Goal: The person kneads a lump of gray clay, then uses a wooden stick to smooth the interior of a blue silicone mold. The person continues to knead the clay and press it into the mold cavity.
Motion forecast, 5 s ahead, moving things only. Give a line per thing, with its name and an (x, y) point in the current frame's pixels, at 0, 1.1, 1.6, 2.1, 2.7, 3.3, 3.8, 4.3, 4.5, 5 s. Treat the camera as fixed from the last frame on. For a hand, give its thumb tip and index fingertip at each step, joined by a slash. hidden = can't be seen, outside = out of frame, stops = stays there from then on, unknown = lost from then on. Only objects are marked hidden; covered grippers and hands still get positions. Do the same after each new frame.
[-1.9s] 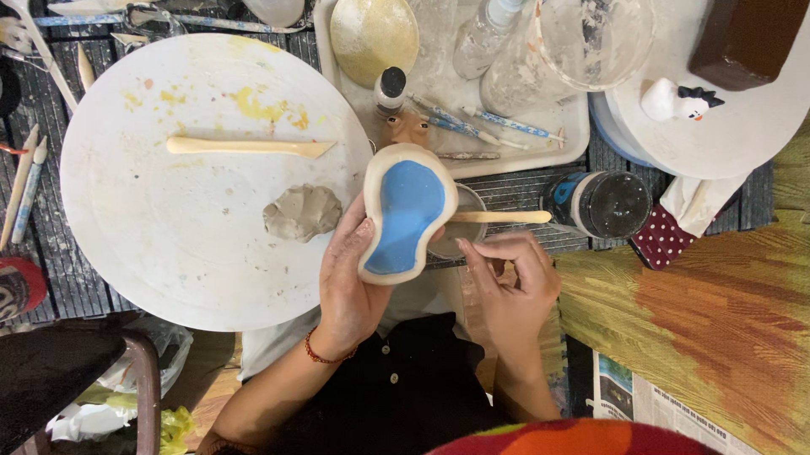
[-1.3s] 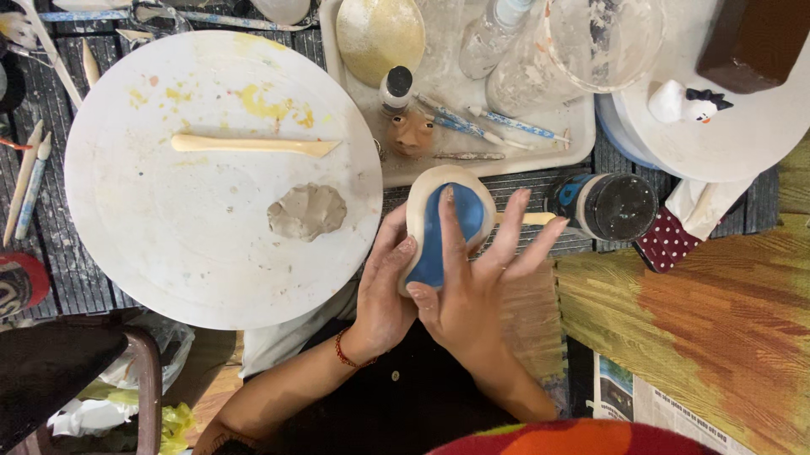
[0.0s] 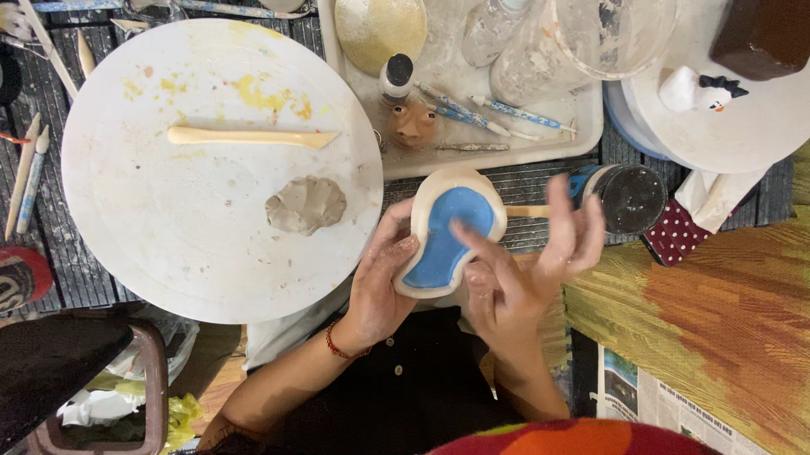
cream curved mold with blue interior: (451, 233) (446, 226) (450, 230) (439, 221) (477, 236) (512, 231) (507, 233) (519, 227) (499, 228) (474, 242)
left hand: (410, 238)/(432, 201) (411, 238)/(422, 193) (413, 244)/(421, 201) (395, 228)/(414, 192) (429, 204)/(459, 207) (387, 217)/(415, 140) (399, 196)/(431, 130) (391, 219)/(407, 145) (472, 270)/(420, 180) (472, 257)/(412, 167)
right hand: (464, 260)/(456, 231) (452, 272)/(475, 199) (433, 287)/(460, 215) (430, 303)/(436, 240) (541, 247)/(535, 218) (559, 248)/(549, 220) (562, 253)/(548, 227) (550, 249)/(554, 223) (522, 254)/(540, 230) (484, 275)/(487, 256)

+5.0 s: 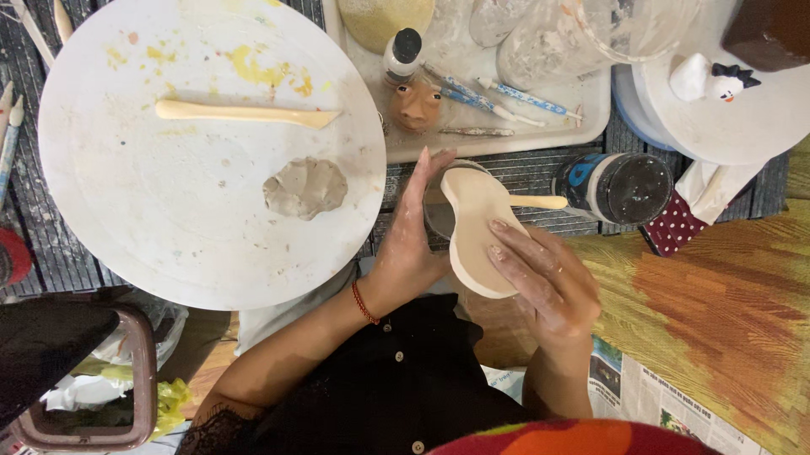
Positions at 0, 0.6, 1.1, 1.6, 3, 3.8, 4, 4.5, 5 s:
cream curved mold with blue interior: (483, 231) (513, 220) (527, 216) (510, 229) (466, 181) (520, 182) (494, 198) (505, 200) (514, 195)
left hand: (477, 246)/(420, 152) (478, 242)/(427, 150) (489, 256)/(451, 170) (469, 263)/(465, 199) (466, 227)/(420, 192) (474, 216)/(448, 141) (456, 222)/(448, 132) (483, 216)/(469, 142) (487, 229)/(489, 179)
right hand: (492, 265)/(497, 245) (546, 247)/(545, 221) (591, 227)/(586, 193) (513, 234)/(548, 207) (471, 259)/(477, 188) (553, 201)/(546, 171) (512, 230)/(520, 204) (548, 213)/(532, 194) (582, 199)/(547, 179)

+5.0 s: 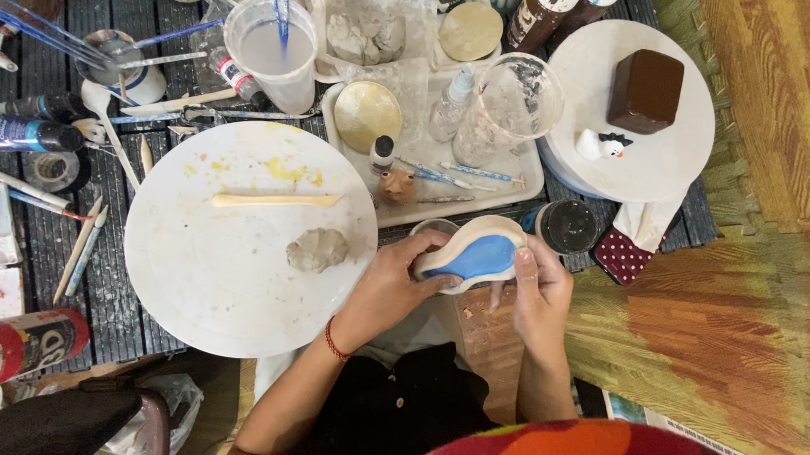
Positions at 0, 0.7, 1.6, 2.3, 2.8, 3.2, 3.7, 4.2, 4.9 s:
cream curved mold with blue interior: (473, 254) (467, 263) (470, 253) (488, 245) (485, 243) (471, 254) (406, 288) (199, 302) (216, 305)
lump of gray clay: (316, 249) (316, 249) (316, 249) (316, 249) (316, 249) (316, 249) (316, 249) (316, 249) (345, 294)
left hand: (457, 283)/(452, 244) (487, 283)/(456, 228) (458, 255)/(457, 215) (444, 261)/(461, 210) (463, 281)/(466, 216) (446, 288)/(436, 212) (398, 326)/(379, 265) (240, 323)/(171, 296) (302, 351)/(206, 295)
right hand: (523, 249)/(498, 239) (511, 255)/(486, 251) (514, 241)/(491, 238) (505, 239)/(509, 222) (504, 227)/(503, 210) (538, 251)/(508, 225) (424, 287)/(440, 244) (298, 299)/(298, 237) (337, 305)/(348, 249)

